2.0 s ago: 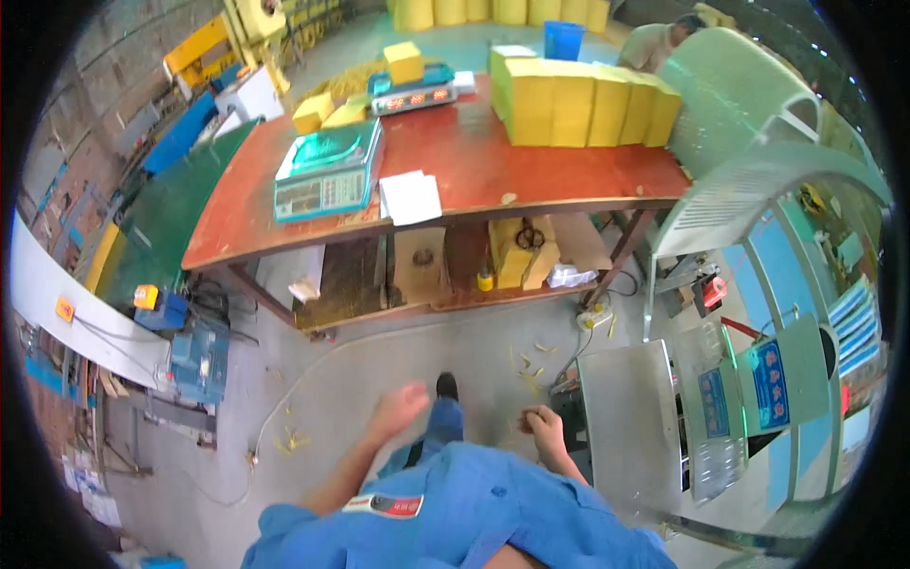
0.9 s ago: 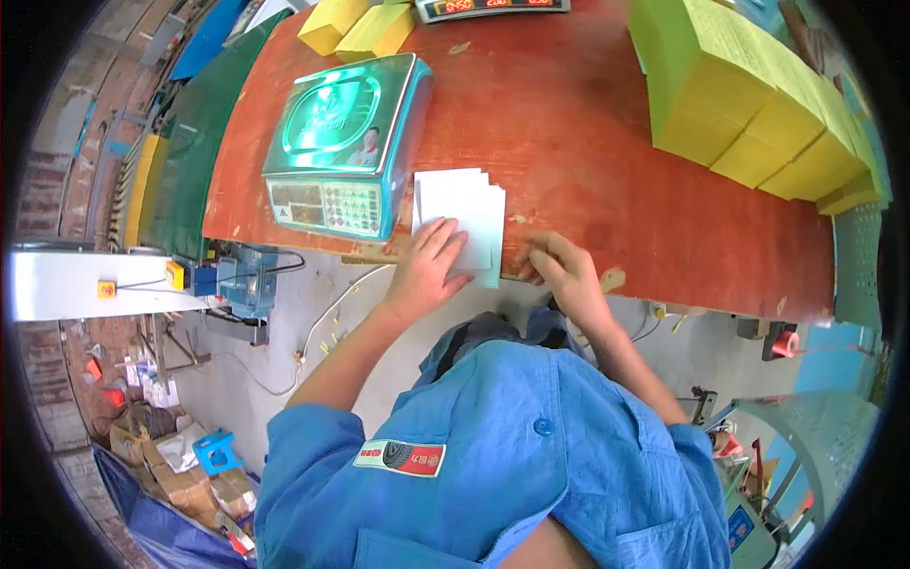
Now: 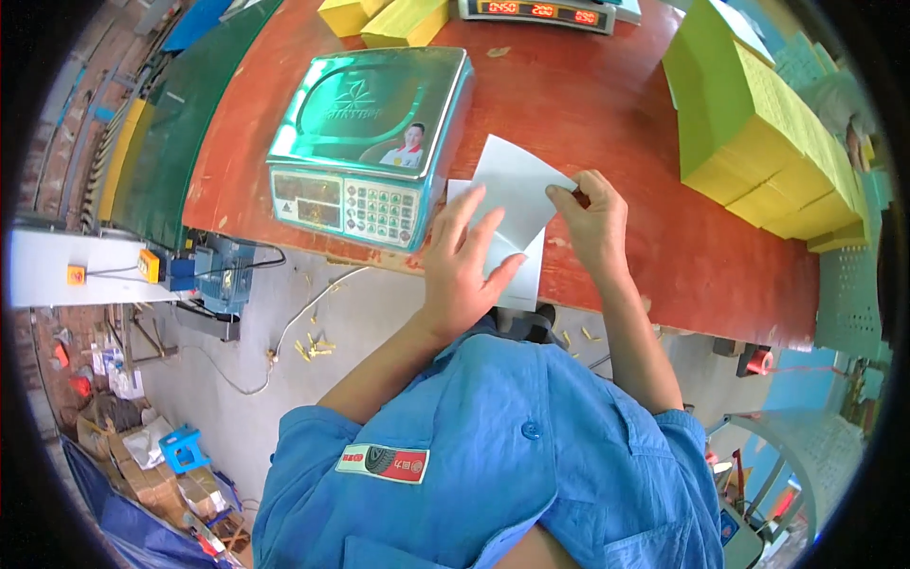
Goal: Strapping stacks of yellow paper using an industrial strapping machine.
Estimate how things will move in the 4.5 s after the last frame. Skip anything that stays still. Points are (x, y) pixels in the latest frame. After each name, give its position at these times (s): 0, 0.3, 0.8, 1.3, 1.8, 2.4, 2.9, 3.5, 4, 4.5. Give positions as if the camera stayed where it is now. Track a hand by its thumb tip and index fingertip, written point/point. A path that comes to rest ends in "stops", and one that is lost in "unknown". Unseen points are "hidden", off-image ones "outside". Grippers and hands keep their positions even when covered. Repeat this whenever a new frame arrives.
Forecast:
stack of yellow paper: (714, 114) (714, 114) (714, 114) (714, 114) (714, 114) (714, 114) (714, 114) (714, 114) (714, 114) (713, 134)
white cover sheet: (515, 189) (511, 188) (389, 224) (361, 236) (366, 240) (506, 264) (700, 184) (734, 82) (741, 89) (716, 88)
white cover sheet: hidden hidden (497, 236) (500, 229) (498, 231) (554, 232) (688, 241) (688, 261) (684, 266) (691, 268)
pile of white sheets: (505, 263) (507, 255) (488, 240) (502, 250) stops
left hand: (515, 258)/(502, 213) (487, 218)/(481, 185) (356, 225)/(365, 212) (333, 237)/(319, 199) (336, 236)/(306, 194) (482, 251)/(499, 251) (685, 157)/(700, 139) (721, 52)/(715, 15) (729, 57)/(728, 20) (742, 71)/(725, 60)
right hand: (555, 195)/(564, 195) (531, 205)/(522, 201) (509, 298)/(506, 253) (524, 281)/(521, 270) (529, 265)/(529, 268) (607, 255)/(620, 237) (707, 264)/(725, 243) (703, 276)/(722, 248) (699, 279)/(718, 254) (714, 268)/(714, 254)

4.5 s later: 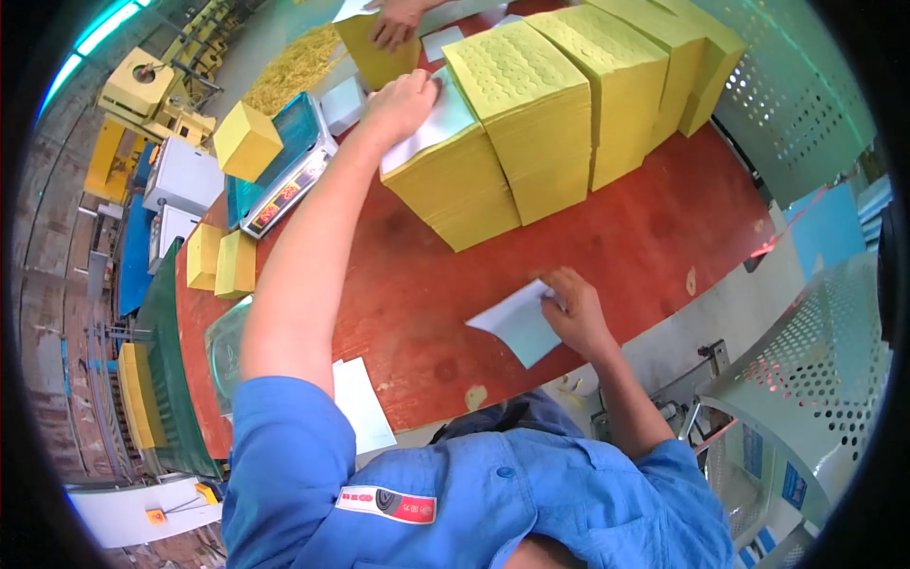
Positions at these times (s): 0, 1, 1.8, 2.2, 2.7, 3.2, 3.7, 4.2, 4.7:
stack of yellow paper: (452, 178) (451, 436) (613, 495) (635, 533) (633, 535) (634, 541) (637, 545) (675, 540) (679, 538)
white cover sheet: (431, 125) (443, 411) hidden hidden hidden hidden (594, 555) hidden hidden
white cover sheet: (520, 321) (515, 423) outside outside (654, 558) hidden hidden hidden hidden
left hand: (432, 81)/(422, 84) (476, 362)/(478, 292) (588, 491)/(604, 472) (625, 504)/(631, 495) (639, 523)/(644, 516) (638, 533)/(643, 525) (642, 537)/(636, 525) (642, 556)/(652, 541) (653, 563)/(658, 555)
right hand: (549, 300)/(542, 285) (517, 426)/(508, 418) outside/(637, 554) outside (651, 564)/(664, 550) (657, 568)/(661, 559) outside/(663, 566) outside outside

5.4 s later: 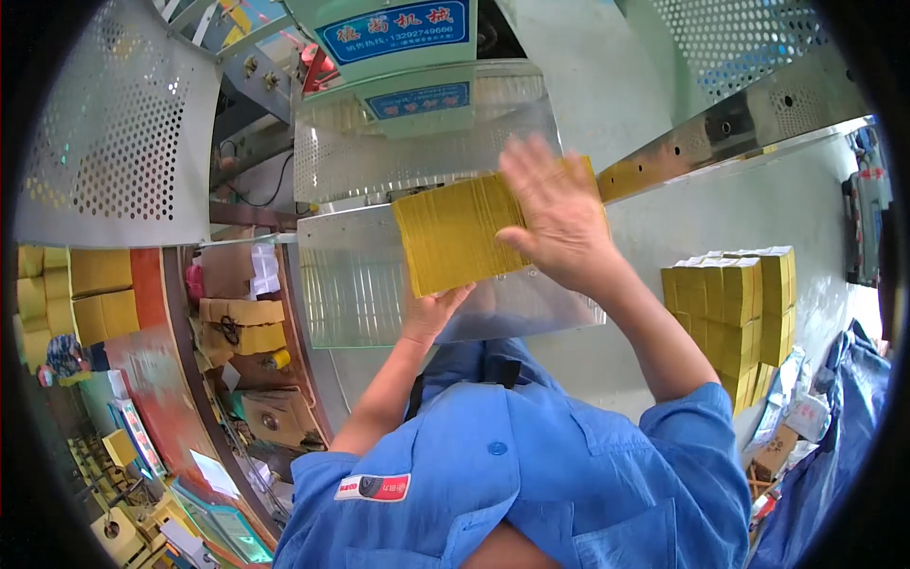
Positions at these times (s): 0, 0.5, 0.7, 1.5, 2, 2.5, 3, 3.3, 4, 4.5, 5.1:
stack of yellow paper: (491, 228) (481, 231) (487, 229) (495, 223) (476, 264) (481, 267) (477, 267) (478, 266) (479, 267) (475, 264) (477, 215)
left hand: (472, 284)/(463, 269) (466, 287)/(457, 271) (467, 281)/(459, 269) (461, 286)/(451, 272) (413, 257)/(414, 256) (392, 279)/(405, 269) (377, 272)/(395, 261) (368, 273)/(391, 263) (379, 262)/(390, 256) (376, 269)/(398, 256) (383, 212)/(413, 196)
right hand: (500, 236)/(511, 159) (492, 207)/(507, 127) (478, 226)/(483, 154) (562, 257)/(564, 228) (547, 256)/(552, 254) (573, 244)/(558, 252) (569, 247)/(556, 250) (568, 247)/(556, 251) (568, 249)/(556, 252) (566, 252)/(552, 245) (575, 211)/(550, 185)

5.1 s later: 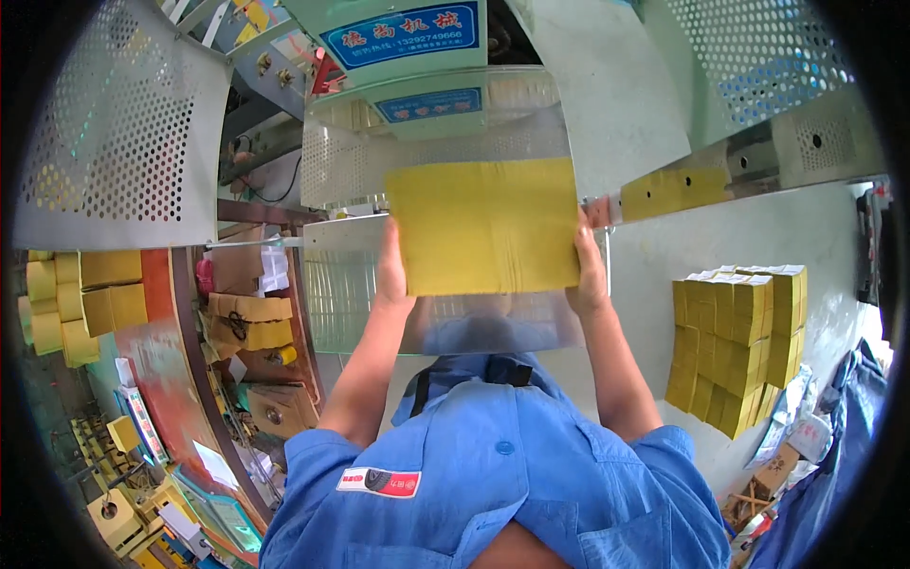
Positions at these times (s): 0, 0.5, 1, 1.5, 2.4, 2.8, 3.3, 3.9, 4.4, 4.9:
stack of yellow paper: (485, 228) (487, 203) (485, 202) (487, 190) (492, 186) (489, 214) (513, 150) (538, 133) (497, 132) (458, 272)
white cover sheet: hidden hidden hidden hidden (560, 173) (559, 190) hidden hidden (587, 136) (537, 243)
left hand: (390, 220)/(421, 204) (408, 192)/(428, 175) (421, 210)/(423, 181) (429, 195)/(427, 169) (432, 188)/(439, 174) (409, 216)/(433, 201) (491, 86)/(504, 104) (528, 69)/(535, 92) (415, 98)/(440, 100) (384, 285)/(405, 272)
right hand: (585, 231)/(563, 200) (575, 203)/(557, 182) (569, 199)/(548, 178) (572, 189)/(553, 170) (569, 191)/(558, 183) (563, 214)/(571, 192) (574, 181)/(565, 167) (596, 164)/(583, 144) (598, 175)/(570, 152) (547, 263)/(537, 255)

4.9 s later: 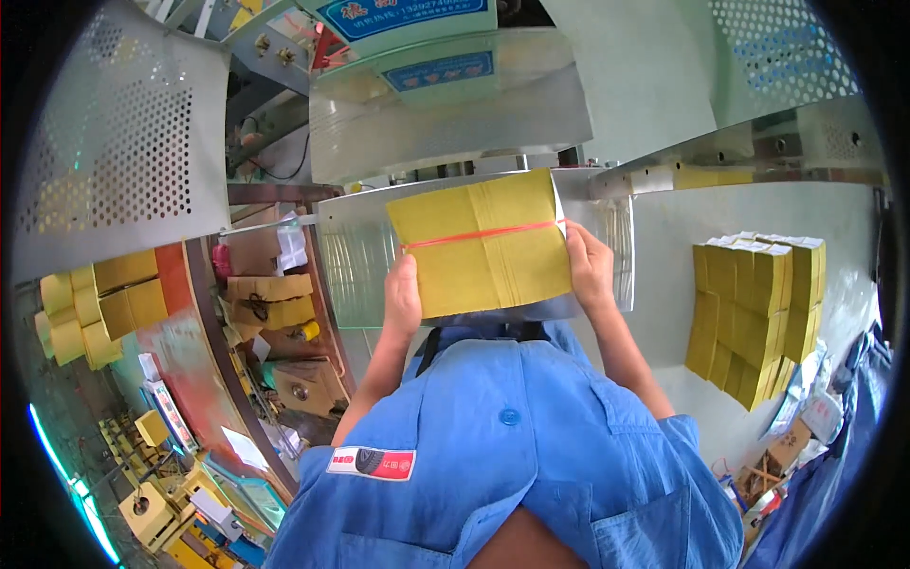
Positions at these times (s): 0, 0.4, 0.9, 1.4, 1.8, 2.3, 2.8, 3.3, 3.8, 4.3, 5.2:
stack of yellow paper: (479, 243) (483, 232) (485, 223) (475, 243) (474, 242) (462, 248) (522, 281) (669, 357) (724, 388) (768, 366) (765, 358)
white cover sheet: (559, 211) (559, 199) (552, 195) (545, 192) (551, 226) (544, 241) (616, 309) (692, 416) hidden hidden hidden
left hand: (403, 260)/(424, 245) (404, 258)/(405, 242) (412, 259)/(410, 254) (402, 275)/(401, 270) (401, 280)/(394, 271) (388, 246)/(401, 243) (518, 267)/(528, 262) (743, 359)/(733, 360) (780, 378)/(768, 378) (808, 373)/(799, 364) (776, 375)/(782, 357)
right hand: (570, 232)/(559, 223) (567, 213)/(556, 186) (554, 178)/(536, 171) (552, 201)/(537, 194) (576, 219)/(559, 205) (555, 235)/(544, 230) (627, 306)/(616, 292) (706, 406)/(700, 392) (743, 430)/(744, 419) (785, 404)/(782, 395) (761, 390)/(755, 385)

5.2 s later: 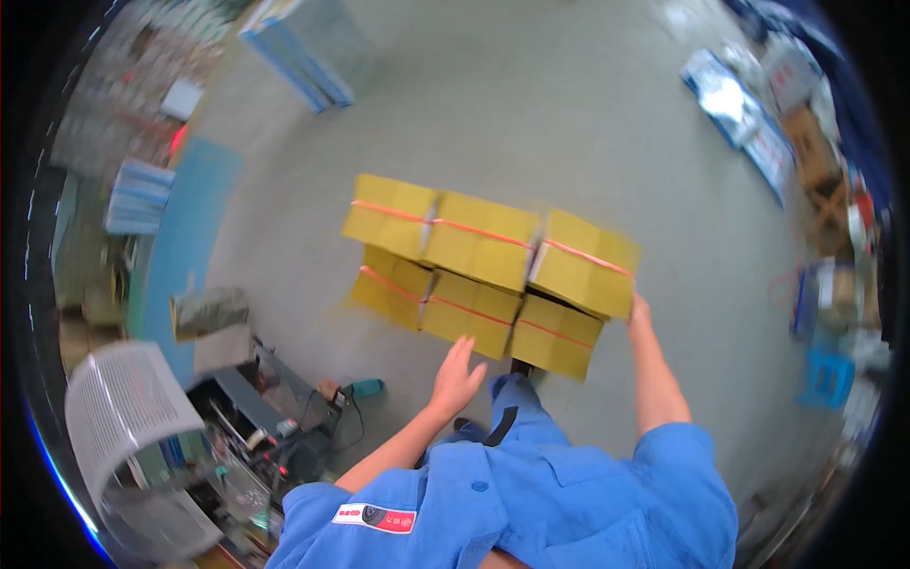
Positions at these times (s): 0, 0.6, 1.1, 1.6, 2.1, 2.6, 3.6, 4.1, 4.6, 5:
left hand: (481, 368)/(469, 340) (402, 550)/(402, 546) outside outside outside outside outside outside outside outside
right hand: (630, 289)/(622, 290) (417, 376)/(416, 375) (366, 455)/(369, 452) (302, 550)/(306, 550) outside outside outside outside outside outside

